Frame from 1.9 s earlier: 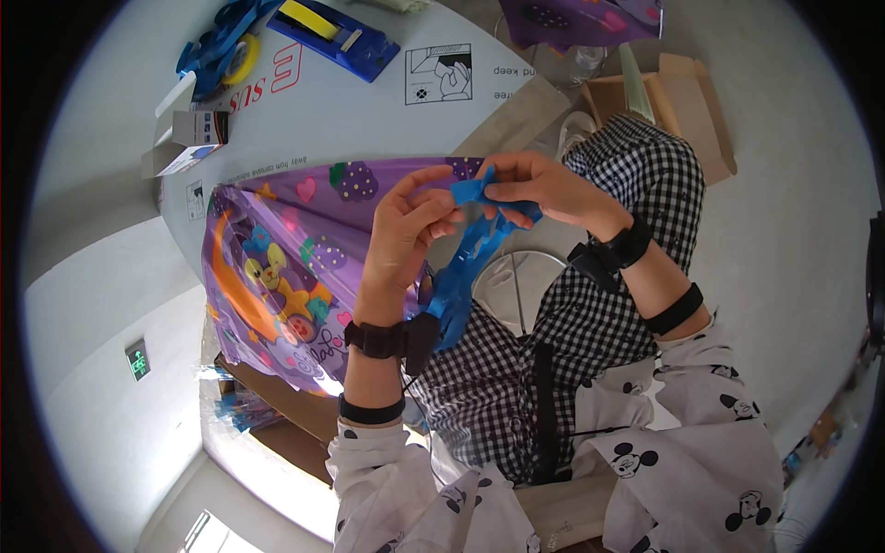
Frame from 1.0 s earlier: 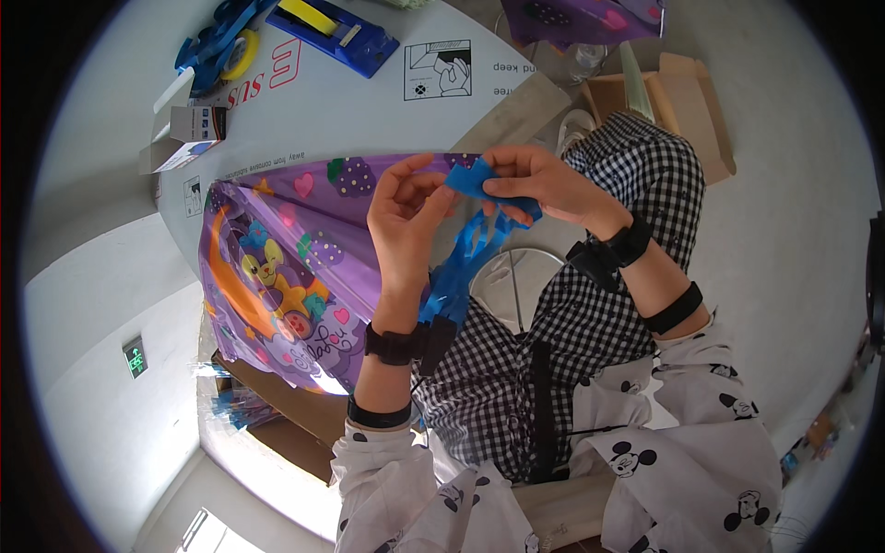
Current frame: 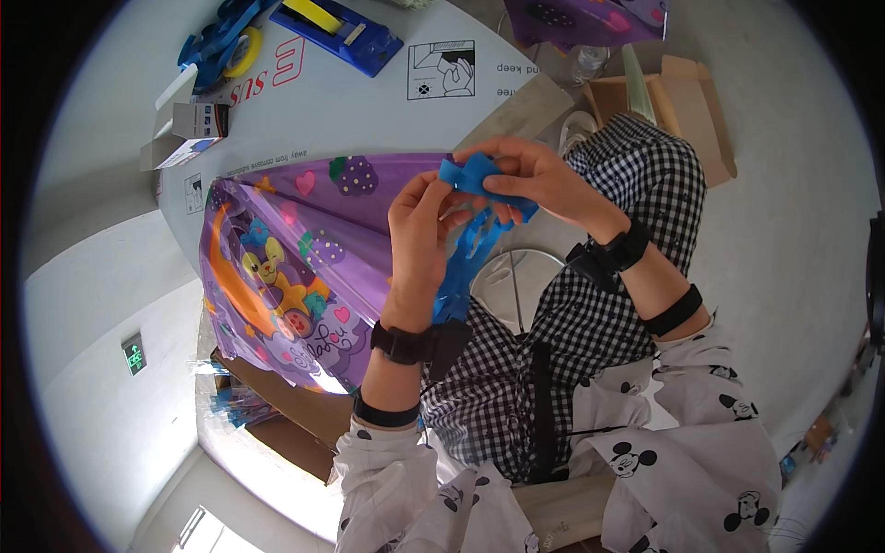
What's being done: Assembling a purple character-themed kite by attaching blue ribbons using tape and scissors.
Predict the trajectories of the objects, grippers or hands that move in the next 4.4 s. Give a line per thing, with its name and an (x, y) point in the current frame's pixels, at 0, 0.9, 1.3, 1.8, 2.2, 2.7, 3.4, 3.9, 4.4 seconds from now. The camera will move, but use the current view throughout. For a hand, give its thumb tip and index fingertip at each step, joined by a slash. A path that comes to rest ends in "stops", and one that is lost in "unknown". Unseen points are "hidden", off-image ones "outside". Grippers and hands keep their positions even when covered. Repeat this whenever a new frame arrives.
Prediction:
blue ribbon: (463, 177) (469, 195) (465, 187) (471, 232) (469, 222) (478, 187) (463, 178) (464, 181) (470, 188)
blue ribbon: (520, 206) (491, 213) (496, 223) (512, 289) (491, 284) (471, 222) (487, 211) (488, 203) (493, 206)
left hand: (445, 179)/(454, 172) (455, 175)/(447, 171) (434, 183)/(429, 177) (466, 262)/(461, 239) (459, 257)/(458, 235) (461, 247)/(454, 227) (466, 231)/(467, 219) (474, 238)/(479, 225) (471, 237)/(477, 220)
right hand: (488, 184)/(462, 165) (492, 202)/(479, 201) (493, 195)/(486, 194) (517, 251)/(489, 259) (509, 247)/(479, 254) (484, 183)/(480, 183) (490, 186)/(468, 179) (496, 184)/(464, 172) (495, 186)/(463, 172)

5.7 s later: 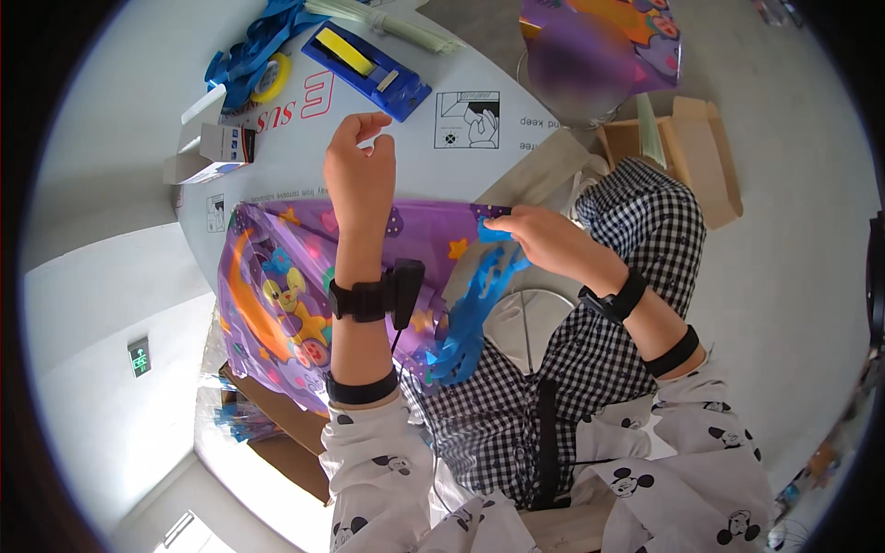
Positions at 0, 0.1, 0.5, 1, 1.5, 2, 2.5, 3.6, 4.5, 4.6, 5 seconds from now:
left hand: (377, 137)/(379, 121) (377, 130)/(379, 118) (371, 81)/(370, 89) (364, 74)/(367, 84) (379, 81)/(384, 85) (400, 102)/(399, 108) (467, 216)/(461, 203) (469, 209)/(466, 191) (477, 220)/(471, 200) (476, 219)/(470, 199) (460, 215)/(462, 198)

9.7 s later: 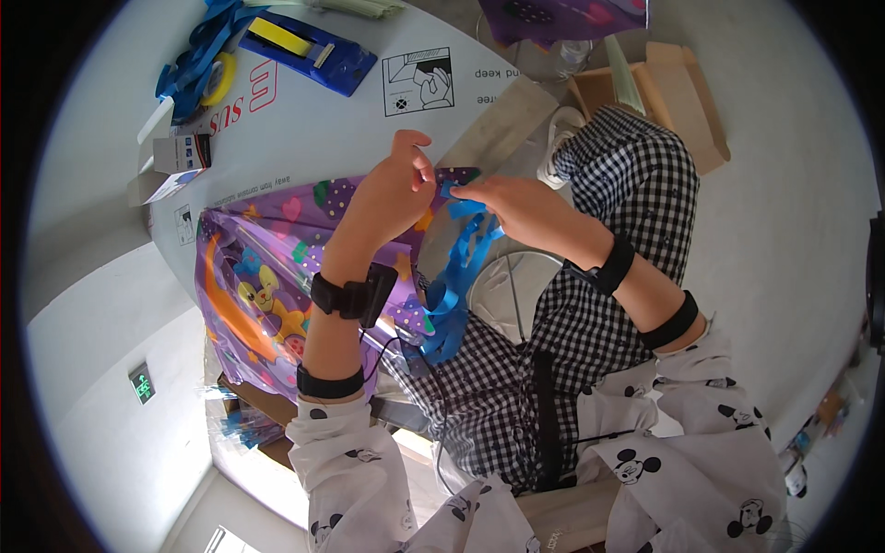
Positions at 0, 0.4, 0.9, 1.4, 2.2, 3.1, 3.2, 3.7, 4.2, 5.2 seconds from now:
blue ribbon: (466, 209) (462, 213) (462, 213) (461, 214) (460, 214) (459, 207) (454, 206) (453, 202) (471, 189) (509, 204)
blue ribbon: (484, 245) (481, 247) (481, 247) (480, 247) (480, 250) (481, 256) (482, 254) (483, 250) (495, 244) (519, 263)
left hand: (428, 182)/(424, 148) (427, 179)/(430, 154) (426, 177)/(427, 154) (427, 178)/(430, 153) (441, 178)/(441, 150) (444, 167)/(432, 135) (437, 166)/(417, 132) (433, 183)/(405, 188) (445, 190)/(404, 186) (405, 208)/(400, 179)
right hand: (502, 213)/(459, 189) (495, 215)/(460, 191) (499, 216)/(462, 190) (494, 214)/(459, 190) (495, 213)/(458, 191) (488, 209)/(458, 190) (490, 211)/(457, 190) (494, 211)/(456, 190) (496, 214)/(488, 211) (545, 236)/(539, 234)

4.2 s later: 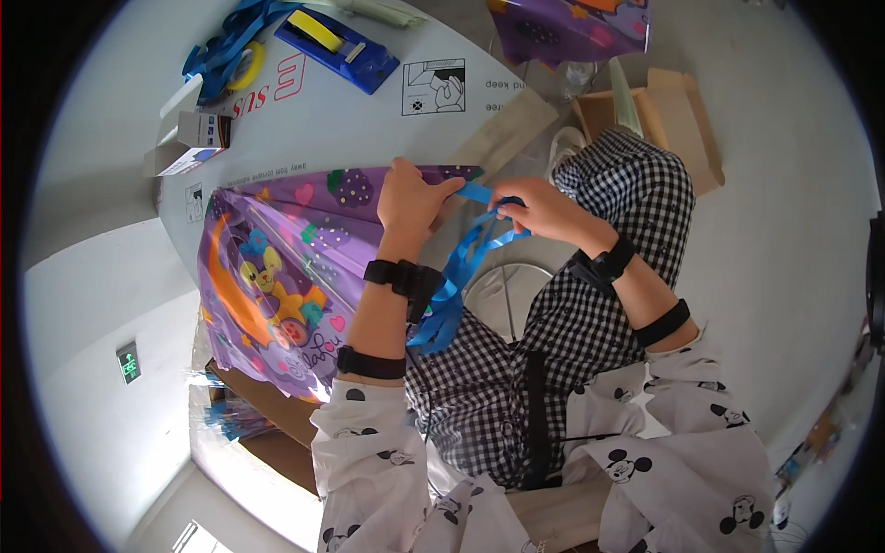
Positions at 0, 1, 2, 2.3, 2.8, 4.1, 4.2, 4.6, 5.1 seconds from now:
purple cartoon kite: (296, 254) (296, 254) (296, 254) (296, 254) (305, 262) (302, 284) (308, 279) (307, 279) (299, 271)
blue ribbon: (478, 195) (516, 208) (567, 191) (575, 185) (627, 192) (597, 195) stops
blue ribbon: (498, 241) (520, 256) (557, 226) (631, 180) (776, 200) (718, 266) (720, 271) (718, 270) (737, 306)
left hand: (454, 186)/(415, 179) (414, 198)/(412, 170) (486, 237)/(474, 197) (477, 243)/(463, 208) (423, 186)/(419, 156) (353, 348)/(336, 332) (357, 339)/(349, 325) (380, 311)/(387, 309) (387, 150)/(399, 146)
right hand: (500, 211)/(493, 208) (546, 231)/(540, 230) (676, 150)/(664, 132) (717, 132)/(704, 105) unknown

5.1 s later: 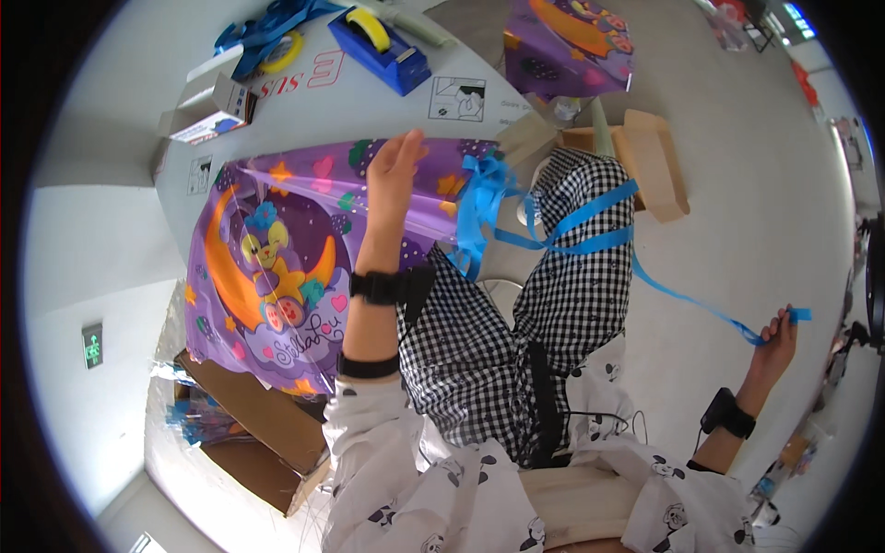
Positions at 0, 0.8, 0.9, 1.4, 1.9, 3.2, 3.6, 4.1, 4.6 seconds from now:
purple cartoon kite: (307, 246) (342, 234) (334, 236) (343, 218) (341, 208) (352, 192) (337, 195) stops
blue ribbon: (705, 307) (707, 344) (703, 344) (697, 329) (686, 303) (669, 280) (674, 291) stops
left hand: (422, 139)/(427, 142) (468, 161)/(463, 155) (480, 130)/(480, 130) (452, 161)/(467, 139) (443, 171)/(462, 151) (477, 166)/(489, 144) (456, 174)/(467, 157) (460, 176)/(477, 151) (464, 181)/(475, 160)
right hand: (789, 317)/(788, 303) (764, 338)/(764, 326) (762, 342)/(762, 329) (747, 312)/(745, 301) (729, 285)/(726, 277) stops

